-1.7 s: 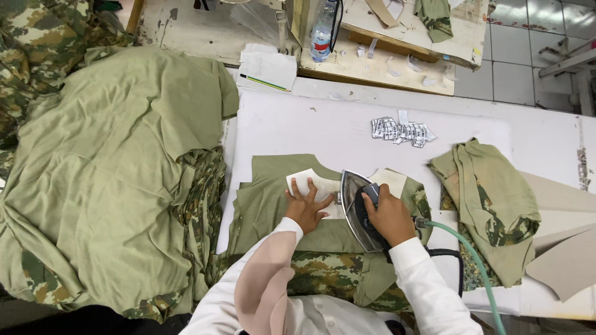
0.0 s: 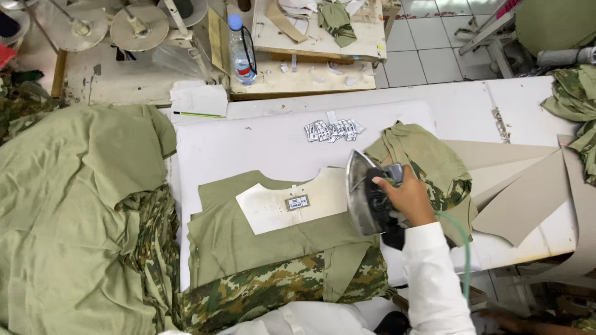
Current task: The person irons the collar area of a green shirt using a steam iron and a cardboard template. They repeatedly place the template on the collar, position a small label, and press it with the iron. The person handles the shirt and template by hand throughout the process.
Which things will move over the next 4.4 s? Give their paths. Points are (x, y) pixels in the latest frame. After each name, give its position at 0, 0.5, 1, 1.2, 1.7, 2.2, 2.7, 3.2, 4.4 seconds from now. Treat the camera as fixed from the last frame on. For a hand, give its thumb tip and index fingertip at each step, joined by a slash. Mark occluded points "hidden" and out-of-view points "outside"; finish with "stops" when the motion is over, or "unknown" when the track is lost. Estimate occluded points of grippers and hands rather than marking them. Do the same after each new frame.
steam iron with green hose: (374, 197) (425, 179) (436, 181) stops
cardboard collar template with window: (294, 204) (294, 204) (294, 204) (294, 204) (294, 204) (283, 197) (260, 156) stops
green shirt panel with camouflage trim: (284, 284) (284, 284) (284, 284) (284, 284) (284, 284) (284, 284) (281, 293) (293, 288) (294, 291)
right hand: (376, 176)/(394, 176) (430, 169)/(439, 145) (315, 286)/(316, 274) (311, 298)/(315, 282) (309, 264)/(314, 265) (319, 194)/(305, 191) (288, 180)/(281, 171) (343, 287)/(339, 278) (377, 283)/(380, 282)

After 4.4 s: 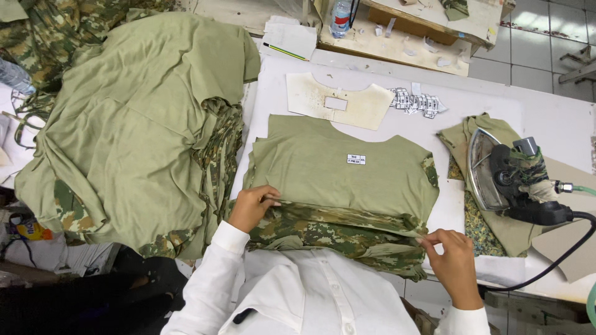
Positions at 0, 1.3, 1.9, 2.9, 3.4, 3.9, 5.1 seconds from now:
cardboard collar template with window: (336, 103) (336, 103) (336, 103) (336, 103) (336, 103) (339, 101) (339, 169)
green shirt panel with camouflage trim: (337, 221) (358, 208) (352, 225) (348, 161) (343, 145) stops
left hand: (273, 200)/(279, 195) (317, 201)/(305, 198) (254, 195)/(265, 195) (306, 138)/(313, 117) (298, 134)/(294, 114) (299, 128)/(289, 106) (322, 163)/(320, 141)
right hand: (420, 243)/(424, 243) (436, 211)/(435, 210) (453, 259)/(447, 250) (391, 158)/(392, 152) (385, 128)/(393, 113) (374, 112)/(377, 75) (362, 169)/(375, 154)

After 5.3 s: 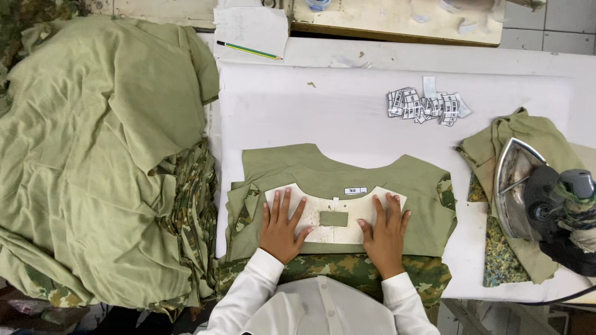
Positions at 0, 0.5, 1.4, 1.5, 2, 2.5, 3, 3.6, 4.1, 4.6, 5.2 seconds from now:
right hand: (360, 220)/(374, 198) (361, 219)/(376, 199) (357, 205)/(360, 195) (350, 201)/(352, 196) (356, 218)/(368, 203) (355, 223)/(369, 204) (358, 224)/(372, 205) (357, 225)/(371, 205) (358, 226)/(371, 205) (358, 227)/(371, 207) (409, 113)/(424, 112)

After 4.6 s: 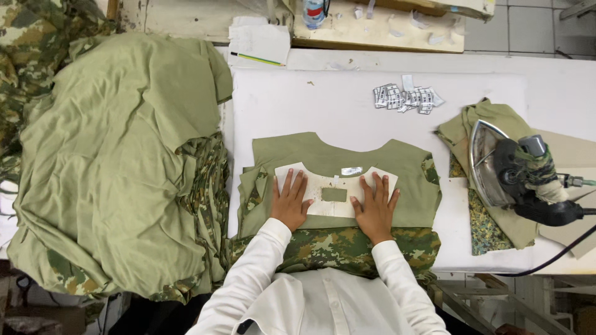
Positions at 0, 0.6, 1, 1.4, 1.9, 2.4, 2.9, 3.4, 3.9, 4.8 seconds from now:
steam iron with green hose: (519, 175) (519, 175) (519, 175) (519, 175) (519, 175) (519, 175) (519, 175) (511, 172) (470, 174) (357, 193)
small white printed label: hidden (407, 101) (401, 119) (401, 129) (400, 122) (338, 176) (331, 199) stops
small white printed label: hidden hidden (396, 121) (397, 134) (394, 129) stops
left hand: (314, 200)/(308, 177) (316, 208)/(306, 177) (317, 208)/(310, 181) (316, 209)/(313, 183) (316, 208)/(314, 184) (315, 208)/(320, 190) stops
right hand: (352, 198)/(362, 180) (389, 104)/(401, 102) (397, 124)/(406, 110) (398, 124)/(406, 118) (399, 119)/(403, 117) (352, 176)/(353, 171) (339, 197)/(343, 193) (495, 166)/(532, 140) (477, 169)/(495, 155) (345, 192)/(361, 184)

